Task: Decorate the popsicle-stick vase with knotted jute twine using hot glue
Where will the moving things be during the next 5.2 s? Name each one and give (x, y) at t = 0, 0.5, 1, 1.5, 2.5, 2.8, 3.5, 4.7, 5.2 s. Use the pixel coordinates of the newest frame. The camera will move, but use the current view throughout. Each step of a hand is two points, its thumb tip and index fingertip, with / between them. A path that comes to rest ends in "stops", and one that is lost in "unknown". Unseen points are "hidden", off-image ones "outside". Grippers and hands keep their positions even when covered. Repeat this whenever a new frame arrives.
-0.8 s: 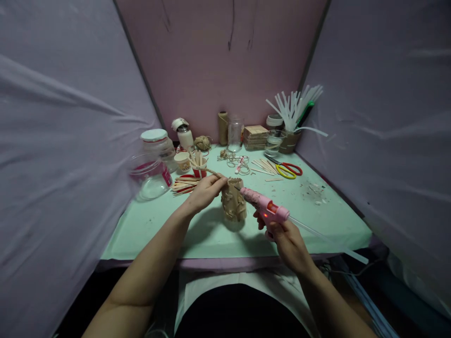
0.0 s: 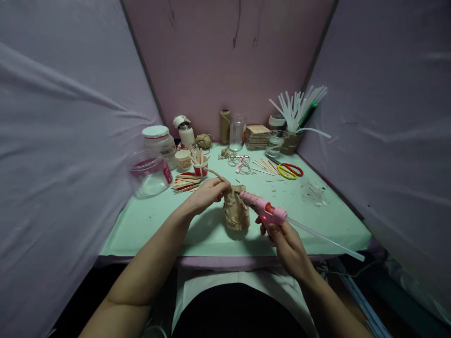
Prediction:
pink hot glue gun: (266, 210) (266, 210) (266, 210) (266, 210) (270, 210) (271, 210) (274, 208) (315, 209) (315, 209)
braided jute twine: (220, 177) (220, 177) (220, 177) (220, 177) (220, 178) (220, 178) (220, 178) (241, 184) (250, 193)
left hand: (230, 184)/(228, 191) (230, 184)/(228, 191) (230, 184)/(228, 191) (230, 184)/(227, 191) (230, 184)/(226, 192) (230, 184)/(226, 192) (230, 184)/(226, 192) (234, 195)/(240, 196) (240, 195)/(240, 199)
right hand: (268, 222)/(257, 222) (267, 221)/(256, 221) (267, 221)/(257, 222) (267, 222)/(258, 223) (271, 222)/(262, 226) (272, 222)/(264, 227) (275, 220)/(268, 225) (243, 189)/(242, 191) (254, 193)/(253, 195)

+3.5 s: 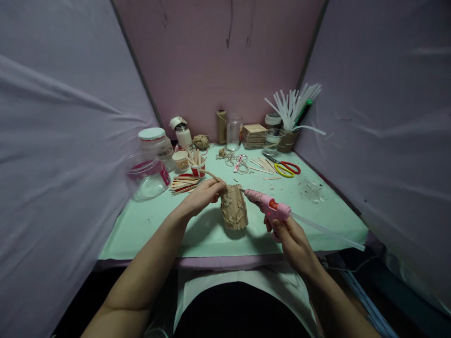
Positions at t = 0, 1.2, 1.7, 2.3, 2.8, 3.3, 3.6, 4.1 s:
popsicle-stick vase: (234, 208) (239, 213) (240, 211) stops
pink hot glue gun: (271, 207) (312, 206) stops
braided jute twine: (217, 178) (238, 184) (247, 192) (247, 193) (247, 192) (247, 192) (252, 190) (252, 194)
left hand: (226, 184)/(223, 192) (231, 194)/(237, 195) (237, 195)/(237, 198) (237, 194)/(235, 197) (239, 194)/(235, 197) (241, 196)/(236, 197) (240, 202)/(227, 181) (250, 202)/(233, 186)
right hand: (272, 218)/(265, 224) (240, 188)/(239, 190) (251, 192)/(250, 194) (252, 190)/(253, 193) (251, 190)/(253, 192) (251, 191)/(252, 193) (257, 189)/(259, 193) (257, 193)/(259, 195)

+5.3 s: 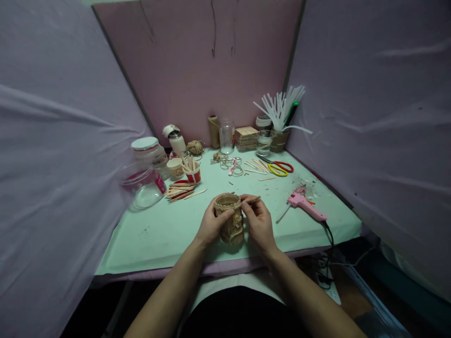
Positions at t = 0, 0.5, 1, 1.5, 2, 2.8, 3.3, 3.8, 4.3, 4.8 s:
pink hot glue gun: (304, 205) (304, 205) (304, 205) (304, 205) (304, 205) (304, 205) (304, 205) (302, 201) (300, 199) (283, 213)
braided jute twine: (238, 204) (239, 203) (239, 206) (235, 206) (234, 204) (232, 209) (232, 218) (226, 210) (226, 202) (216, 199)
left hand: (234, 210)/(229, 195) (224, 204)/(221, 190) (232, 209)/(223, 191) (230, 210)/(230, 211) (228, 206)/(227, 210) (226, 209)/(228, 211) (226, 216)/(229, 217) (221, 209)/(222, 209) (231, 202)/(222, 205) (221, 196)/(225, 203)
right hand: (244, 202)/(244, 203) (245, 202)/(245, 204) (246, 205)/(245, 206) (243, 205)/(244, 206) (242, 203)/(242, 207) (238, 219)/(236, 216) (241, 234)/(236, 230) (300, 207)/(310, 200) (296, 202)/(302, 201) (282, 224)/(270, 217)

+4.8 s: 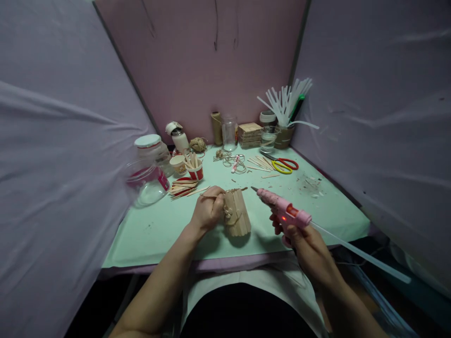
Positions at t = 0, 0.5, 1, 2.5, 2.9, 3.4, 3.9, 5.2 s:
pink hot glue gun: (286, 211) (264, 223) (263, 223) (264, 223) (265, 222) (268, 221) (270, 220) (300, 198)
left hand: (222, 194)/(226, 200) (224, 198)/(230, 199) (225, 198)/(231, 200) (225, 199)/(230, 201) (226, 199)/(230, 201) (225, 199)/(230, 201) (225, 199)/(230, 201) (230, 202)/(230, 202)
right hand: (285, 222)/(273, 215) (267, 234)/(254, 222) (263, 236)/(252, 225) (264, 235)/(254, 228) (267, 235)/(257, 230) (269, 235)/(259, 230) (271, 234)/(260, 225) (300, 204)/(301, 203)

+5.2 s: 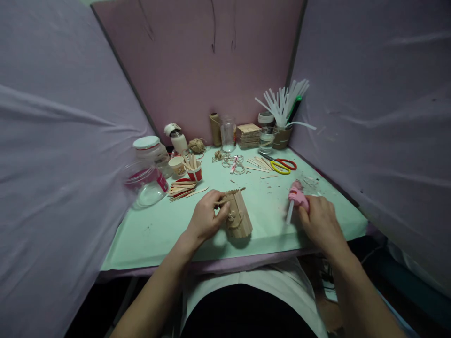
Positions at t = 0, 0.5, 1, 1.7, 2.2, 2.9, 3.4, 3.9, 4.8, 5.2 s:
popsicle-stick vase: (237, 215) (238, 214) (239, 217) (239, 217) (240, 218) (240, 218) (238, 218) (236, 221) (232, 222) (230, 221)
pink hot glue gun: (298, 198) (309, 206) stops
braided jute twine: (223, 202) (229, 204) (240, 200) (240, 198) (240, 198) (240, 200) (239, 203) (238, 206) (235, 206) (232, 207)
left hand: (228, 203)/(228, 203) (230, 210)/(235, 196) (231, 207)/(234, 204) (234, 202)/(229, 210) (234, 204)/(231, 211) (234, 206)/(231, 210) (238, 211)/(222, 194) (239, 209)/(224, 195) (235, 208)/(216, 193) (234, 209)/(217, 192)
right hand: (298, 205)/(299, 203) (251, 207)/(255, 190) (246, 196)/(246, 197) (250, 193)/(248, 196) (248, 193)/(247, 196) (246, 194)/(247, 199) (247, 196)/(249, 201) (246, 201)/(249, 204) (241, 204)/(244, 209) (240, 205)/(241, 208)

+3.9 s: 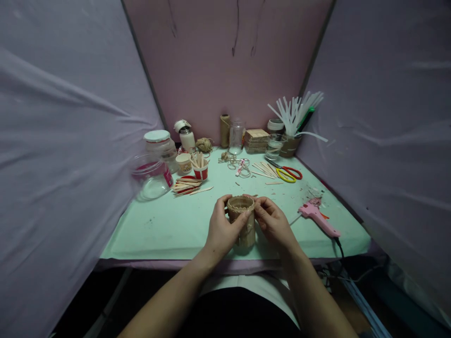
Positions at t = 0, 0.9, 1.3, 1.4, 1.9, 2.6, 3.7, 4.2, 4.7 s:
popsicle-stick vase: (242, 223) (239, 223) (236, 222) (235, 223) (232, 222) (235, 228) (233, 223) (234, 225) (240, 227)
braided jute twine: (245, 208) (243, 208) (240, 208) (239, 207) (233, 197) (233, 202) (230, 199) (231, 200) (235, 202)
left hand: (247, 211)/(232, 196) (243, 210)/(224, 192) (241, 210)/(225, 192) (237, 206)/(224, 191) (224, 198)/(234, 198) (227, 201)/(233, 197) (219, 198)/(238, 201) (219, 199)/(238, 204) (236, 211)/(236, 202)
right hand: (255, 204)/(256, 207) (250, 207)/(251, 211) (249, 207)/(249, 211) (250, 208)/(250, 210) (254, 208)/(255, 202) (247, 221)/(239, 201) (295, 206)/(298, 196) (310, 216)/(320, 216) (324, 215)/(306, 213)

